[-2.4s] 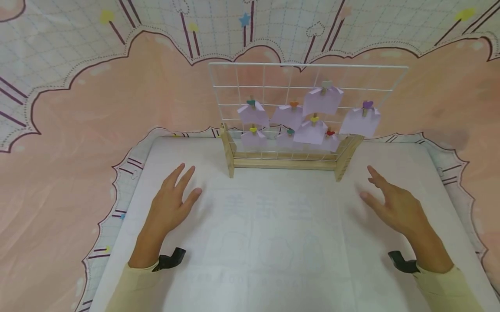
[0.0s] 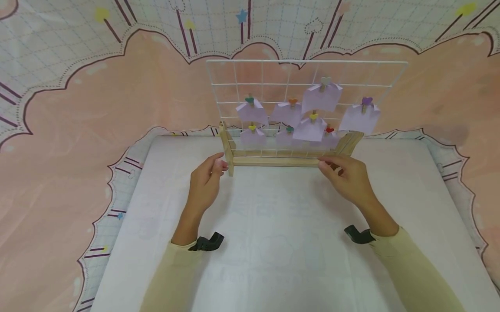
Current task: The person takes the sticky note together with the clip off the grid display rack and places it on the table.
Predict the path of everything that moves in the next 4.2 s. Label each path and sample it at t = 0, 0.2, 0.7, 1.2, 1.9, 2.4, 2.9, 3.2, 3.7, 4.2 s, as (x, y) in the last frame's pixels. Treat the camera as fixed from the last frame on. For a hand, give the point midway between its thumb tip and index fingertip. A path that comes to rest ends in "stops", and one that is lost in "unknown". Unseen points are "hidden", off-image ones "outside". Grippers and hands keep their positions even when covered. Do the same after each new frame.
left hand: (218, 157) (222, 155) (230, 147) (233, 138) (235, 127) (237, 122) (237, 120) stops
right hand: (313, 162) (307, 160) (294, 152) (280, 139) (261, 121) (255, 111) (249, 105) (245, 100) (243, 94) (242, 94)

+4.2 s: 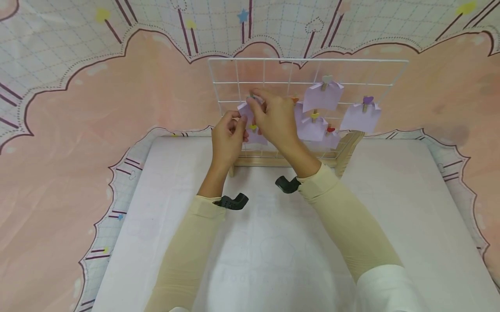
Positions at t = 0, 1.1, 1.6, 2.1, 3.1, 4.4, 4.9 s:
purple sticky note: (247, 113) (249, 114) (250, 119) (252, 127) (243, 134) (243, 152) (241, 156)
green heart clip: (252, 97) (253, 99) (258, 98) (264, 105) (276, 134) (303, 161) (310, 165)
left hand: (240, 119) (240, 120) (237, 125) (234, 130) (226, 143) (226, 154) (225, 160)
right hand: (243, 94) (246, 95) (251, 95) (258, 99) (278, 132) (301, 161) (307, 168)

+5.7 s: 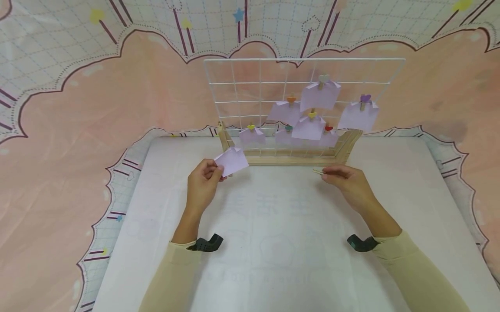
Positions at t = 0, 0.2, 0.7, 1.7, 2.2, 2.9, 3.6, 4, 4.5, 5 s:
purple sticky note: (232, 161) (230, 163) (227, 169) (226, 178) (227, 181) (228, 184) (228, 188) (228, 189) (230, 192) (231, 194)
green heart clip: (320, 172) (320, 174) (323, 178) (323, 180) (323, 180) (323, 183) stops
left hand: (217, 167) (215, 169) (212, 174) (212, 182) (213, 186) (214, 188) (212, 189) (212, 191) stops
right hand: (317, 174) (318, 176) (320, 179) (321, 182) (322, 182) (322, 185) stops

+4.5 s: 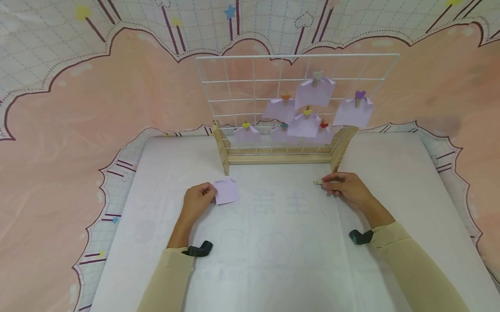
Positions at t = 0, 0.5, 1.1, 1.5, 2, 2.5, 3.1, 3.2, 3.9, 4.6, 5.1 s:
left hand: (210, 193) (210, 193) (211, 193) (211, 193) (211, 193) (211, 193) (211, 193) (211, 193) (211, 193) (210, 193) (214, 181)

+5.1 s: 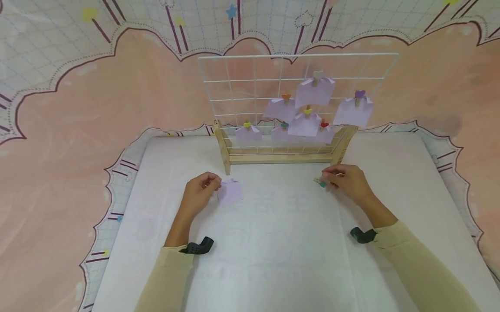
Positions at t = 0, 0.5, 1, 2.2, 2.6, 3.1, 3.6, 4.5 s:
left hand: (215, 180) (230, 159) (248, 146) (283, 110) (289, 98) (294, 96) (298, 100) (295, 103)
right hand: (318, 174) (315, 163) (319, 145) (322, 98) (318, 83) (312, 69) (308, 68) (313, 68)

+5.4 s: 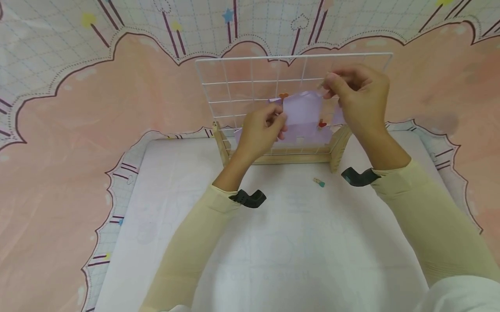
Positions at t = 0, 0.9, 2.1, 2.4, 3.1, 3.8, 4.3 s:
purple sticky note: (302, 109) (282, 123) (251, 150) (247, 156) (244, 164) (238, 175) (233, 177)
white heart clip: (323, 85) (325, 111) (320, 146) (320, 157) (321, 168) (320, 177) (320, 179)
left hand: (281, 118) (262, 129) (240, 148) (236, 154) (228, 162) (223, 170) (217, 176)
right hand: (322, 74) (327, 105) (320, 146) (319, 156) (320, 167) (320, 177) (321, 181)

